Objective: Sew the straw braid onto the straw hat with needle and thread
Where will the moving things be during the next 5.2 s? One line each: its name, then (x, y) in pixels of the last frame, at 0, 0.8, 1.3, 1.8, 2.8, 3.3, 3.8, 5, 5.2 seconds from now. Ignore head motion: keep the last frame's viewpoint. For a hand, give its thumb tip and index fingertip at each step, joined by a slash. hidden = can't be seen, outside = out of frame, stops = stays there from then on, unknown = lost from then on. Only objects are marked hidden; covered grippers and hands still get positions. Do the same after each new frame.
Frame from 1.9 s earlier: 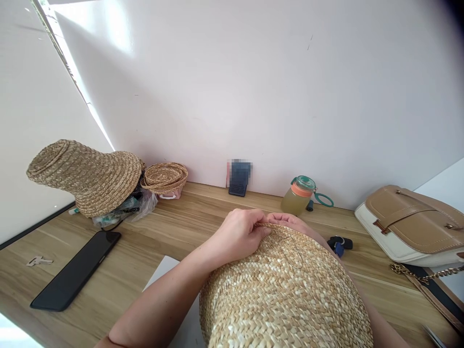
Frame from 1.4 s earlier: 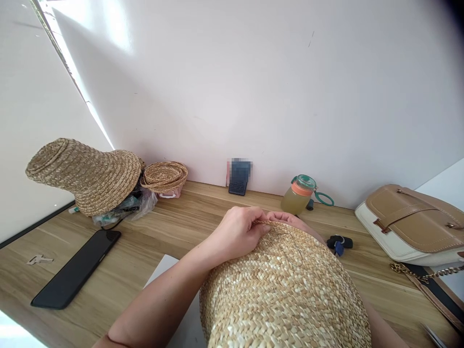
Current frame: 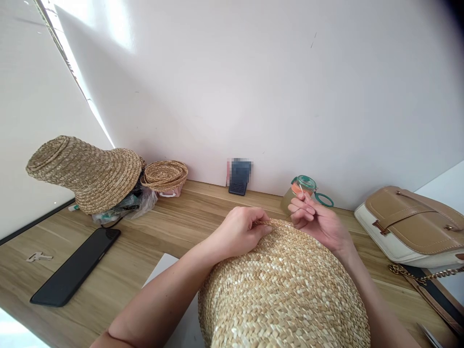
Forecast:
woven straw hat: (283, 287) (282, 289) (282, 292) (278, 293) (275, 295) (275, 293) (277, 295) (282, 298) (282, 298)
sewing needle with thread: (302, 191) (299, 197) (276, 218) (270, 222) (268, 231) (267, 229) (269, 229) (275, 227) (274, 227)
straw braid strip: (279, 221) (281, 221) (273, 222) (269, 222) (266, 222) (266, 220) (268, 221) (274, 218) (273, 217)
left hand: (272, 229)/(266, 234) (271, 229)/(268, 235) (272, 233)/(269, 239) (267, 233)/(267, 238) (264, 238)/(262, 238) (262, 236)/(260, 239) (265, 234)/(263, 238) (270, 234)/(271, 239) (270, 234)/(271, 239)
right hand: (300, 196)/(305, 198) (298, 197)/(300, 197) (278, 231)/(278, 237) (270, 233)/(277, 243) (271, 235)/(274, 245) (270, 234)/(275, 244) (273, 234)/(278, 244) (281, 230)/(275, 236) (281, 230)/(273, 237)

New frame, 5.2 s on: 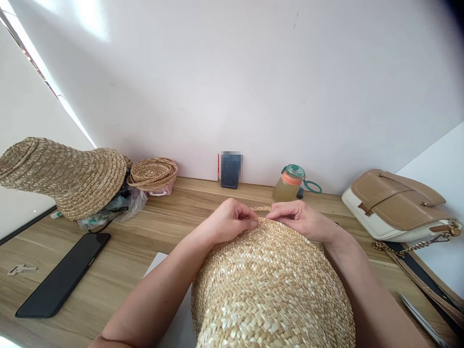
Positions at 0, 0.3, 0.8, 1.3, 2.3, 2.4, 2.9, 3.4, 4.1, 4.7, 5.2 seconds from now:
sewing needle with thread: (263, 218) (262, 218) (262, 218) (262, 220) hidden hidden hidden hidden (351, 208) (266, 226) (267, 225)
straw braid strip: (262, 209) (260, 209) (260, 209) (260, 208) (258, 213) (258, 213) (258, 213) (263, 216) (269, 220) (264, 219) (265, 219)
left hand: (259, 226)/(261, 230) (261, 227)/(263, 231) (261, 226)/(263, 231) (263, 227)/(266, 232) (262, 228)/(263, 232) (262, 228)/(263, 233) (261, 230)/(264, 235) (258, 230)/(255, 239) (262, 229)/(261, 233) stops
right hand: (269, 221)/(263, 228) (269, 219)/(261, 225) (269, 219)/(261, 225) (267, 222)/(264, 231) (264, 222)/(271, 228) (265, 221)/(269, 228) (267, 228)/(264, 236) (266, 230)/(264, 244) (347, 206)/(346, 215) (271, 228)/(274, 237) (276, 228)/(280, 240)

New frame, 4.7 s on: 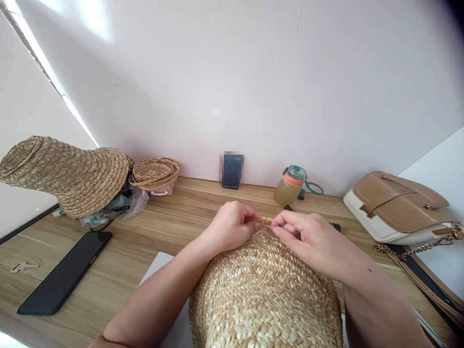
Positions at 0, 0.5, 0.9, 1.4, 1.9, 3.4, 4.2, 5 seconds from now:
woven straw hat: (265, 288) (265, 288) (265, 289) (266, 290) (266, 293) (275, 285) stops
sewing needle with thread: (268, 226) (268, 226) (268, 226) (268, 227) (268, 225) hidden (281, 189) (285, 181)
straw braid strip: (265, 219) (266, 220) (266, 219) (265, 220) (263, 218) (264, 215) (260, 207) (260, 207)
right hand: (273, 228)/(276, 237) (278, 228)/(282, 240) (278, 228)/(280, 240) (279, 229)/(280, 240) (277, 232)/(266, 221) (264, 218)/(269, 226) (279, 191)/(281, 196) (285, 196)/(284, 195)

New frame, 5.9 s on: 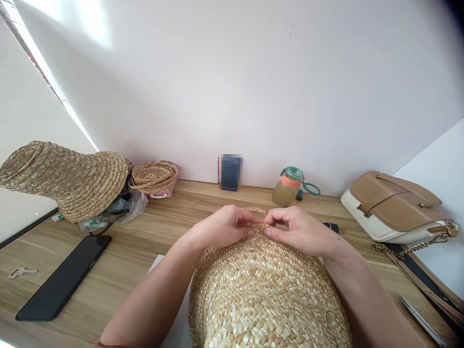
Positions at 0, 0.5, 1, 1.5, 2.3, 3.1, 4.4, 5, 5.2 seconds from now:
left hand: (256, 234)/(263, 233) (254, 232)/(254, 236) (258, 232)/(257, 235) (258, 230)/(257, 234) (261, 229)/(264, 232) (264, 232)/(265, 236) stops
right hand: (265, 231)/(268, 236) (265, 230)/(268, 235) (266, 230)/(270, 235) (268, 221)/(270, 232) (272, 225)/(262, 228) (272, 223)/(264, 230) (270, 221)/(266, 221) (276, 220)/(267, 217) (270, 233)/(262, 235)

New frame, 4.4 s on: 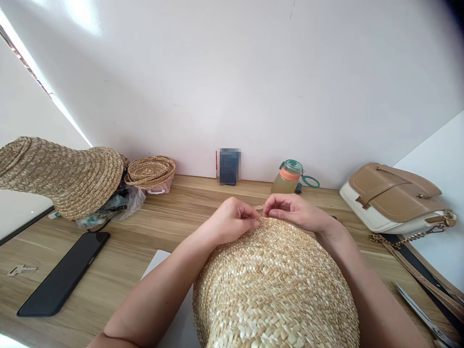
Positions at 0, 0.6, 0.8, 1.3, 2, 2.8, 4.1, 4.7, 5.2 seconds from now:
woven straw hat: (276, 285) (275, 285) (272, 289) (267, 289) (263, 285) stops
sewing needle with thread: hidden hidden hidden (262, 229) (343, 212) (265, 223) stops
straw braid strip: (259, 207) (262, 208) (258, 209) (258, 213) (268, 214) (264, 215) (259, 211) stops
right hand: (268, 215)/(264, 215) (274, 213)/(265, 211) (268, 227)/(260, 229) (269, 232)/(267, 243) (341, 215)/(338, 221) (272, 225)/(276, 236) (273, 228)/(266, 225) (274, 223)/(273, 236) (274, 223)/(273, 235)

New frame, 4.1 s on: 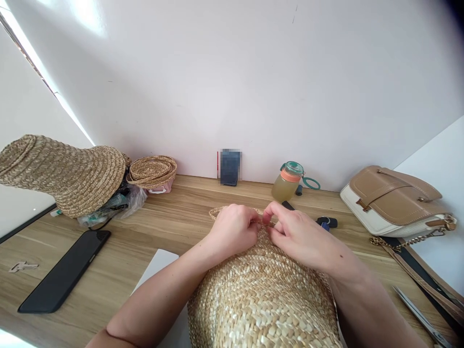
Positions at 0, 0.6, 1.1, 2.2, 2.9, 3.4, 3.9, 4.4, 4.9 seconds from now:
woven straw hat: (263, 288) (263, 286) (263, 286) (264, 288) (267, 286) (277, 277) stops
sewing needle with thread: (265, 221) (263, 219) (264, 220) (266, 224) hidden hidden hidden (270, 187) (291, 176)
straw braid strip: (260, 212) (258, 209) (258, 209) (258, 210) (258, 207) (261, 207) (260, 210) (255, 203) (255, 203)
left hand: (255, 224)/(260, 230) (256, 222)/(258, 229) (256, 222)/(259, 229) (256, 225)/(259, 233) (260, 222)/(263, 231) (258, 216)/(264, 222) (254, 215)/(260, 220) (256, 216)/(258, 225) (257, 217)/(259, 225)
right hand: (274, 228)/(267, 225) (275, 224)/(274, 236) (275, 224)/(274, 236) (277, 230)/(273, 227) (285, 207)/(283, 208) (262, 218)/(270, 223) (256, 207)/(265, 217) (275, 186)/(275, 191) (294, 178)/(296, 182)

